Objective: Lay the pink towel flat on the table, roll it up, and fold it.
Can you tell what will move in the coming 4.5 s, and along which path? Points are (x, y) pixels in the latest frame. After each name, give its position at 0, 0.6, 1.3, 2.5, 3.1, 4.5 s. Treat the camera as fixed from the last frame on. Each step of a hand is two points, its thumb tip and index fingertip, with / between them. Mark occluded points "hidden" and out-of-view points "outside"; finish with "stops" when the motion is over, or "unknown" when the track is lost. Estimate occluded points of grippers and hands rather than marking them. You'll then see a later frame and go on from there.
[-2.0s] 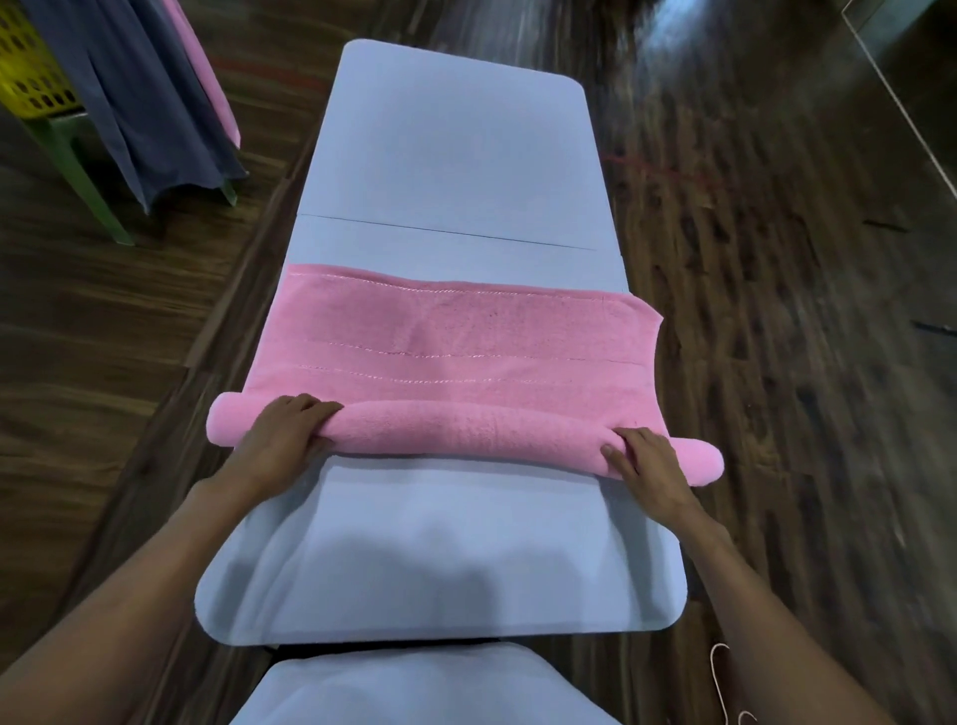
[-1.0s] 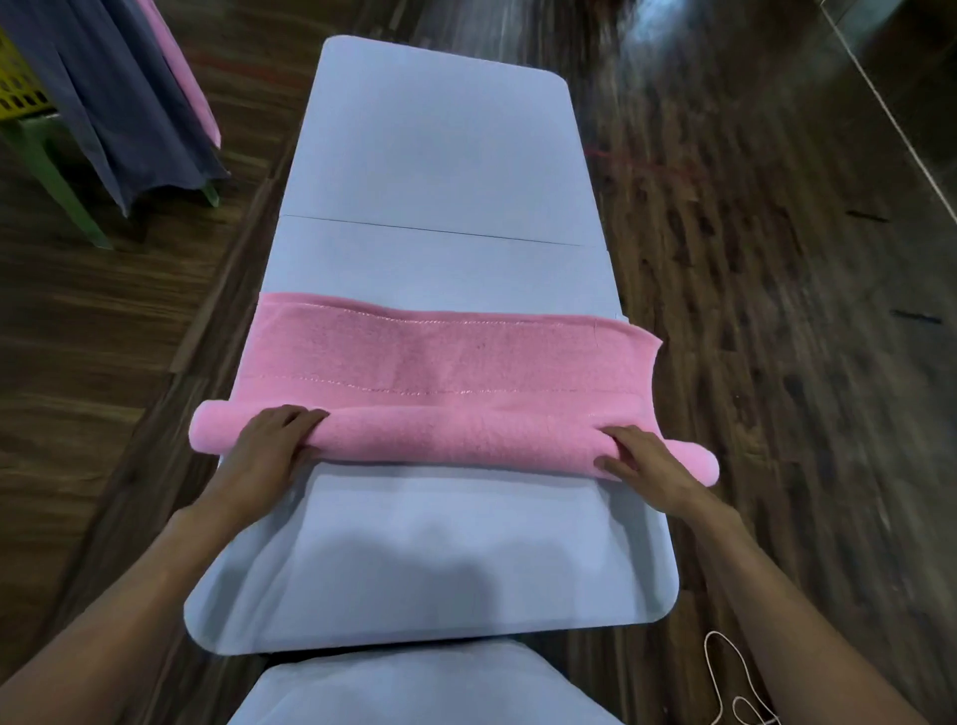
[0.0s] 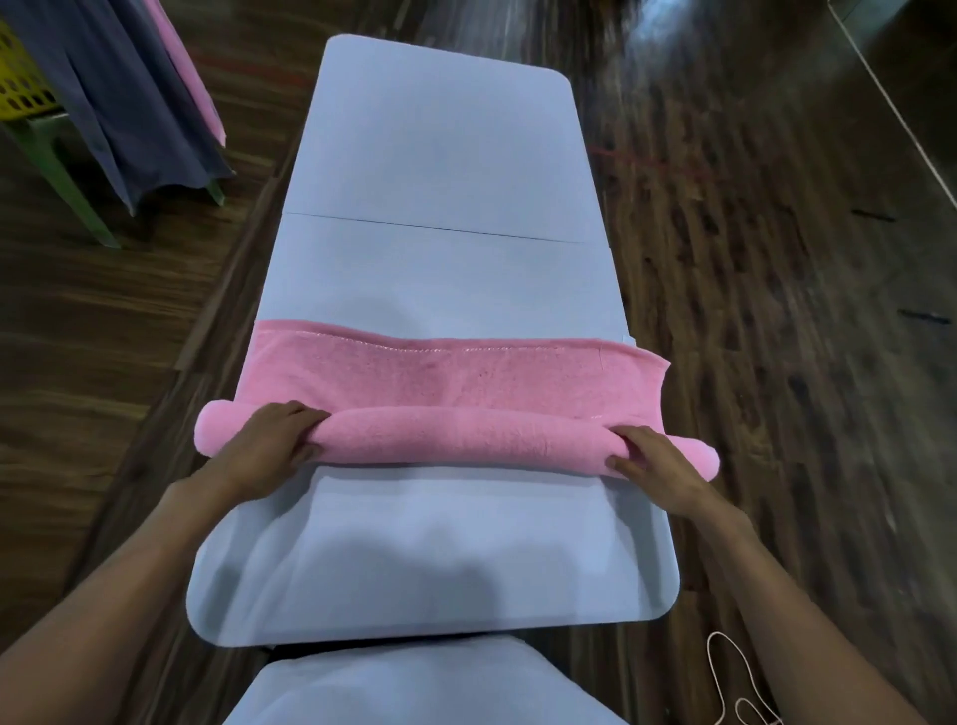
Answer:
pink towel: (456, 414) (462, 400) (459, 416) (459, 429) (445, 337) (285, 428)
left hand: (318, 441)/(324, 419) (318, 435)/(314, 391) (311, 403)/(311, 390) (327, 445)/(313, 398) (417, 442)/(383, 443) (225, 492)/(217, 475)
right hand: (609, 458)/(607, 432) (600, 450)/(616, 412) (613, 424)/(619, 415) (608, 459)/(619, 418) (493, 446)/(520, 409) (282, 477)/(373, 420)

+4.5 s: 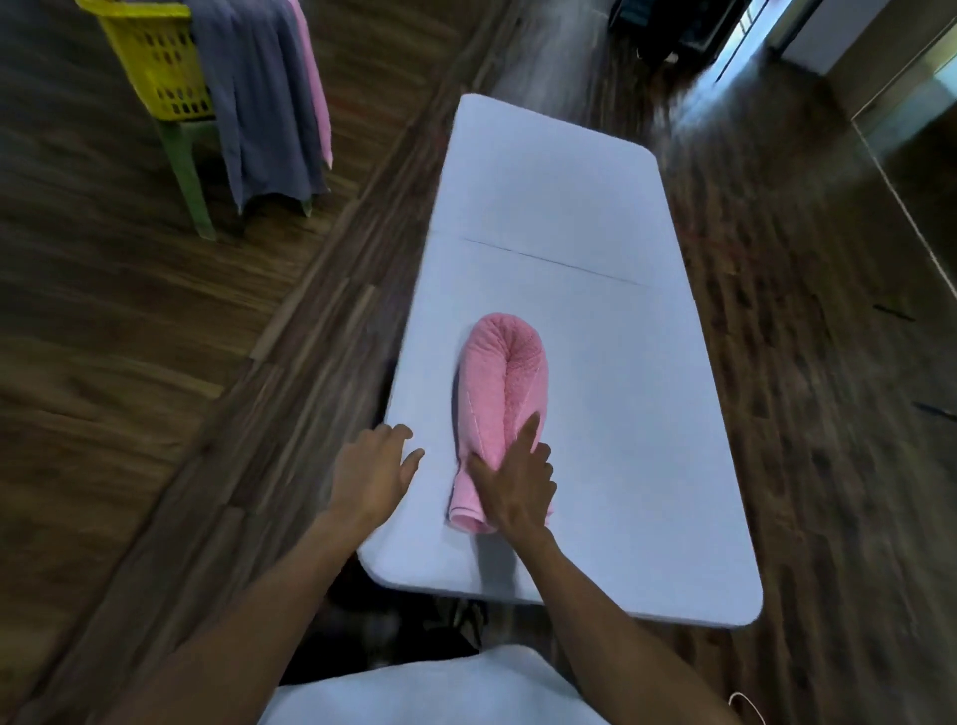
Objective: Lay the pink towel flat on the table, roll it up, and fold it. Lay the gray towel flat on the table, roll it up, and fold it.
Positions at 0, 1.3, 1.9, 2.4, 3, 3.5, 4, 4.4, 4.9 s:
pink towel: (502, 401) (107, 87) outside outside (156, 45) stops
gray towel: (262, 97) (262, 97) (262, 97) (262, 97) (262, 97) (287, 65) (268, 86) (258, 59) outside
left hand: (407, 453)/(394, 440) (56, 110)/(50, 107) outside outside outside outside (223, 10)/(228, 14) outside outside
right hand: (455, 448)/(529, 412) (85, 95)/(140, 75) outside outside (166, 49)/(164, 38) outside outside/(262, 4) outside outside

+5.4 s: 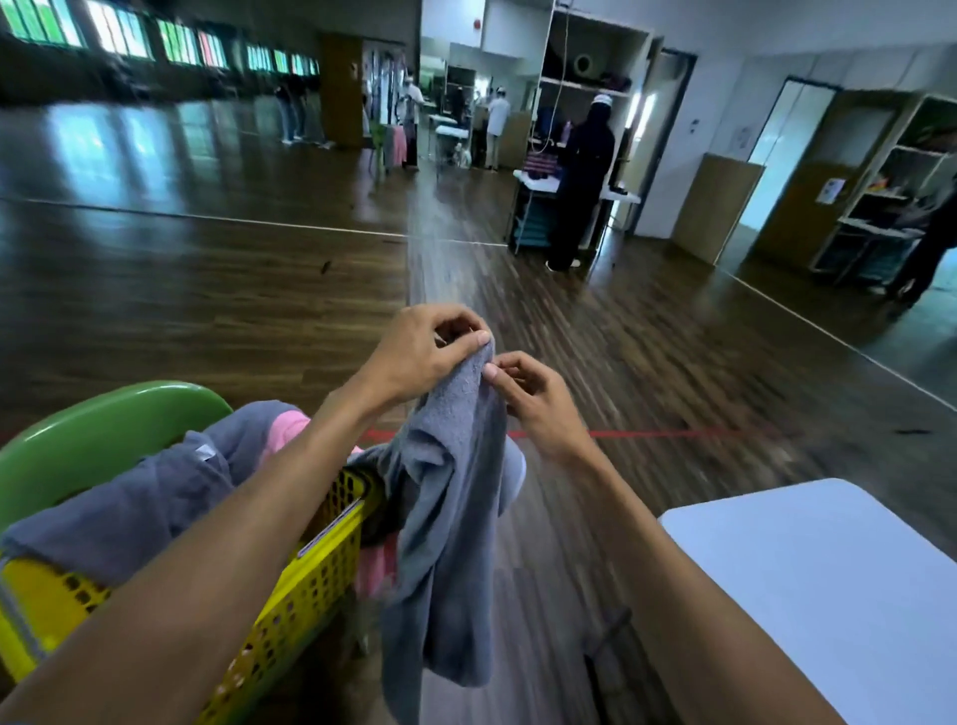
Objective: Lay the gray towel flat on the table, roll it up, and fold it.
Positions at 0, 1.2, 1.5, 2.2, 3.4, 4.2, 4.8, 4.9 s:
gray towel: (449, 516) (566, 484) (557, 453) (535, 417) (546, 421) (583, 414) (581, 425) (584, 425)
left hand: (489, 336)/(490, 338) (639, 341)/(633, 350) (609, 343)/(599, 350) (605, 309)/(603, 315) (575, 324)/(576, 326) (596, 307)/(594, 317) (587, 342)/(586, 342) (595, 334)/(592, 337)
right hand: (490, 370)/(490, 378) (630, 376)/(623, 377) (641, 337)/(636, 342) (620, 318)/(618, 321) (624, 314)/(623, 320) (633, 333)/(630, 331) (645, 323)/(646, 326) (644, 327)/(643, 326)

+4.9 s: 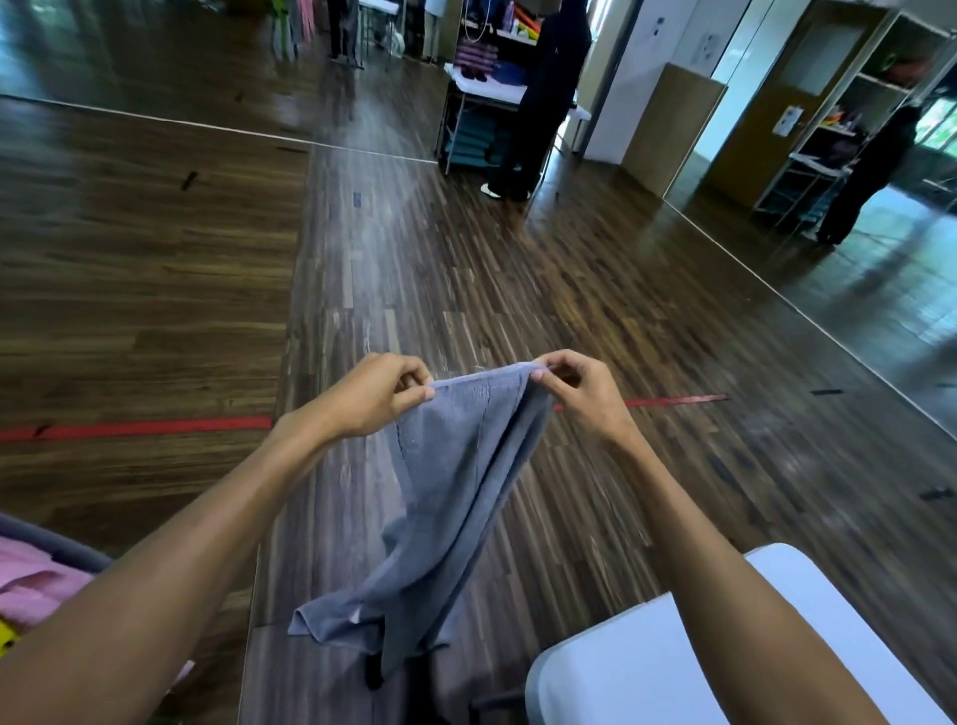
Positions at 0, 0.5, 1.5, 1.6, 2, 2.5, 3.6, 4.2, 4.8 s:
gray towel: (444, 501) (430, 521) (426, 536) (426, 536) (437, 518) (438, 513) (409, 540) (418, 541) (514, 585)
left hand: (437, 394)/(430, 400) (456, 388)/(451, 396) (479, 433)/(474, 436) (485, 436)/(476, 441) (449, 425)/(431, 435) (429, 439)/(408, 447) (456, 435)/(443, 442) (417, 461)/(407, 466) (499, 558)/(498, 570)
right hand: (530, 375)/(530, 369) (471, 405)/(472, 409) (487, 433)/(487, 426) (491, 432)/(491, 429) (537, 425)/(532, 418) (551, 416)/(555, 417) (462, 437)/(462, 432) (523, 459)/(519, 453) (658, 539)/(653, 544)

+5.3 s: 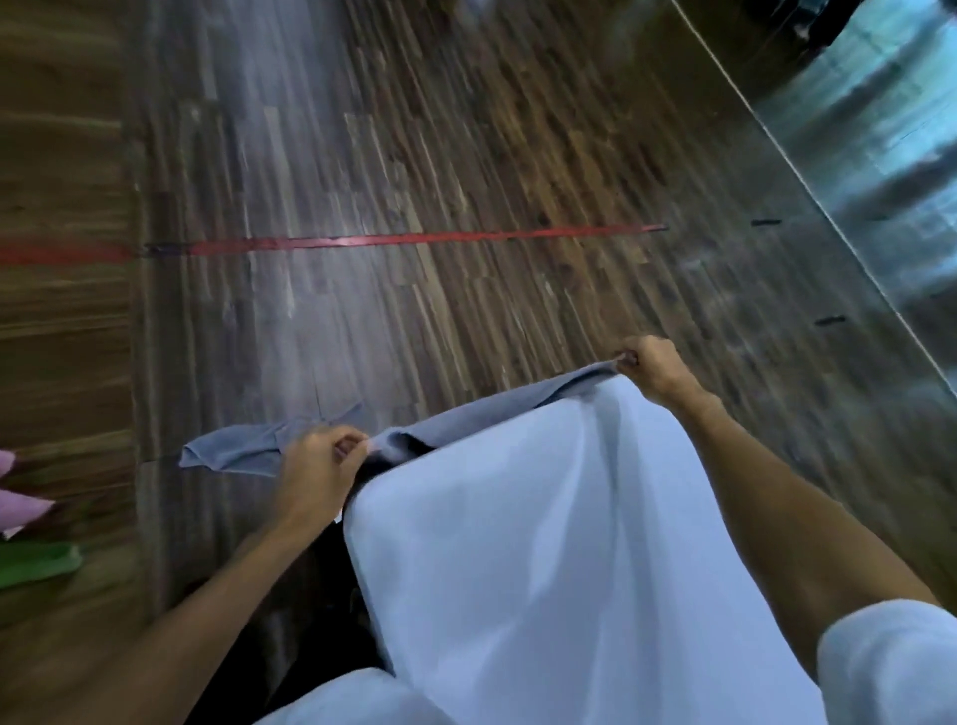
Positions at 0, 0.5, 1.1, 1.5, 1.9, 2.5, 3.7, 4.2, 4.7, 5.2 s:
gray towel: (441, 426) (458, 429) (512, 441) (543, 493) (593, 579) outside outside outside outside outside
left hand: (366, 444)/(367, 447) (380, 493)/(375, 484) (397, 541)/(387, 522) (426, 642)/(417, 619) outside outside outside outside outside outside
right hand: (626, 369)/(627, 378) (666, 368)/(664, 367) (695, 404)/(688, 397) (747, 491)/(740, 482) (811, 599)/(800, 585) outside outside outside outside outside

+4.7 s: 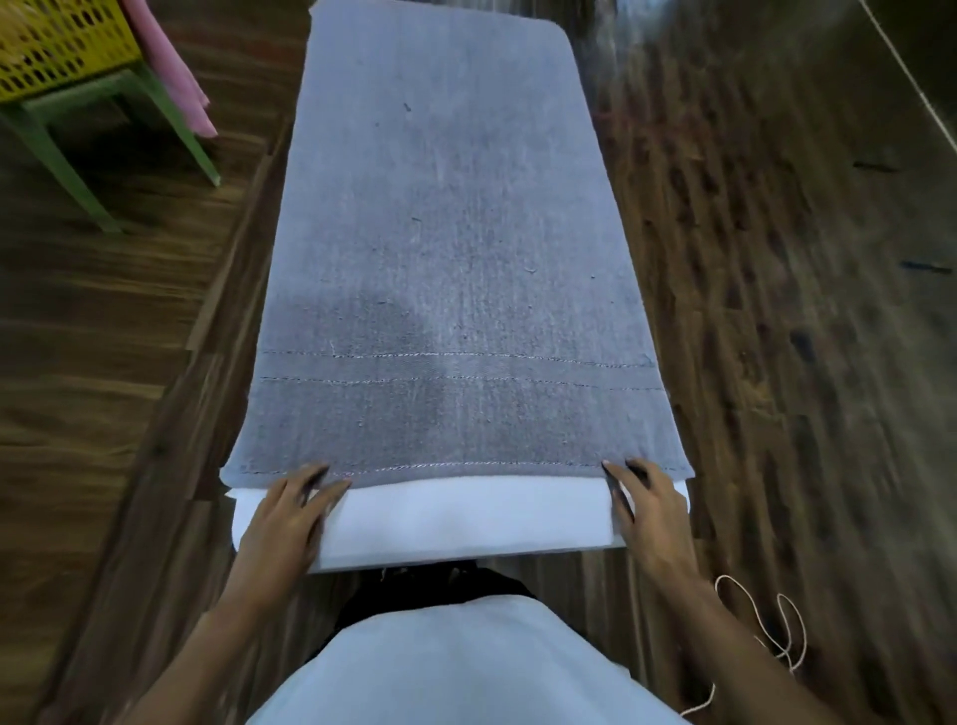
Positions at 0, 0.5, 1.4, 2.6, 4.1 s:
gray towel: (453, 239) (455, 224) stops
left hand: (314, 513)/(338, 482) (268, 486)/(282, 468) (252, 488)/(265, 450) (261, 448)/(279, 433) (255, 445)/(272, 427)
right hand: (621, 497)/(613, 469) (660, 467)/(644, 449) (652, 456)/(644, 435) (663, 440)/(649, 423) (672, 439)/(658, 433)

